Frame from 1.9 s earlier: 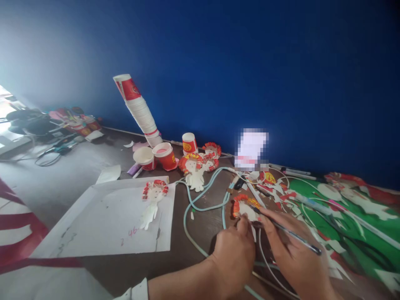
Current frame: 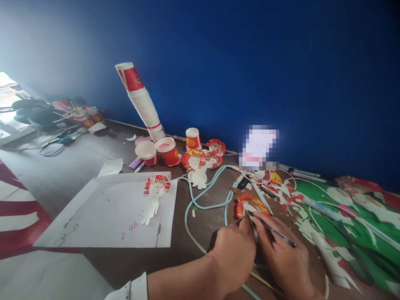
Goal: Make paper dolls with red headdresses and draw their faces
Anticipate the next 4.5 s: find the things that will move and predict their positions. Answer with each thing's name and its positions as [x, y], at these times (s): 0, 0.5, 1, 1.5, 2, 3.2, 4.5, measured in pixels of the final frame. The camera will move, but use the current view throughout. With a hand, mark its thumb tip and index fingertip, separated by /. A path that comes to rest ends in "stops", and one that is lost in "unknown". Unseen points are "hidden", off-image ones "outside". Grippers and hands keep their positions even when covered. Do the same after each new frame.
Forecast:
black pen: [273, 230] [272, 230] [271, 230] [283, 232] [281, 230] stops

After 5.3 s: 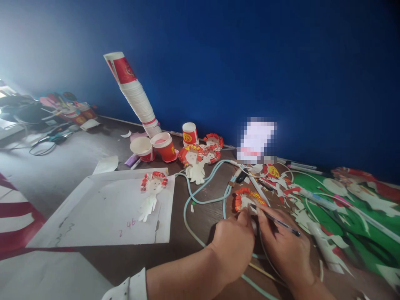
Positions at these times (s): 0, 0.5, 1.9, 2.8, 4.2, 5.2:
black pen: [276, 221] [285, 223] [275, 222] [279, 223] [275, 221] [275, 222]

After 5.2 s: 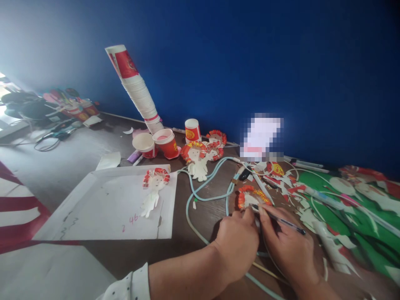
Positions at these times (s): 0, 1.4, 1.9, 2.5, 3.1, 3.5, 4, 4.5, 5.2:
black pen: [279, 220] [289, 224] [279, 221] stops
left hand: [253, 233]/[254, 217] [253, 227]/[251, 221] [254, 229]/[253, 215] [257, 230]/[257, 212] stops

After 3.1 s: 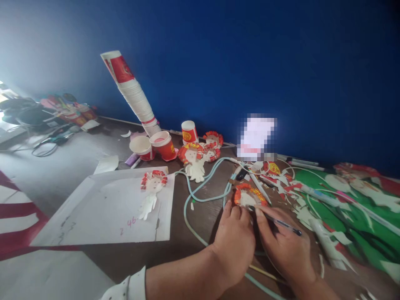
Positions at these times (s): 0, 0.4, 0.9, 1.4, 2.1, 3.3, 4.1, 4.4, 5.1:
black pen: [276, 221] [275, 221] [275, 221] [275, 221] [276, 220] [276, 220] [284, 222] [280, 220] [278, 219]

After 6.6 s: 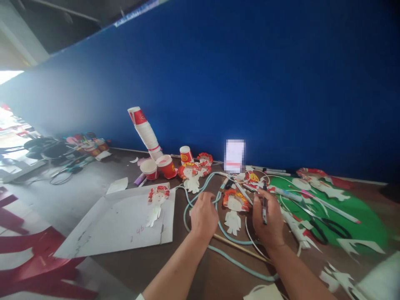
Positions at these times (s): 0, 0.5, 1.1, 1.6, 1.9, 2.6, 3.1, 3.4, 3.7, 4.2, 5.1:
left hand: [208, 205]/[214, 199] [211, 206]/[216, 198] [217, 209]/[219, 195] [225, 210]/[221, 194] [226, 207]/[223, 196] [218, 210]/[217, 194] [226, 224]/[235, 215] [233, 230]/[240, 211] [231, 230]/[238, 209] [232, 226]/[236, 211] [225, 215]/[232, 206]
right hand: [256, 199]/[257, 190] [253, 199]/[254, 191] [248, 199]/[250, 197] [249, 199]/[249, 197] [248, 200]/[249, 197] [250, 198]/[251, 195] stops

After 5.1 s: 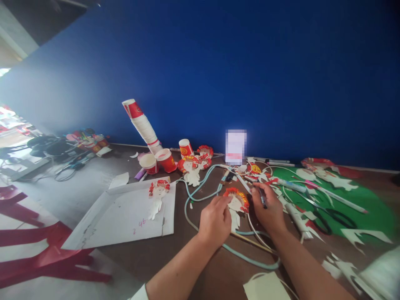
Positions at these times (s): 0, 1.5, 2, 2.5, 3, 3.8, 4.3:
black pen: [262, 197] [234, 181] stops
white marker: [296, 218] [296, 218] [296, 218] [298, 218] [272, 207] [255, 213] [255, 211]
left hand: [225, 207]/[233, 198] [223, 219]/[223, 222] [231, 212]/[230, 215] [234, 214]/[234, 214] [236, 209]/[235, 210] [235, 209]/[237, 208] [236, 210]/[239, 214]
right hand: [254, 189]/[254, 184] [242, 227]/[241, 232] [261, 219]/[258, 222] [289, 214]/[301, 223] [271, 208]/[265, 198] [253, 213]/[252, 207] [251, 211]/[253, 205]

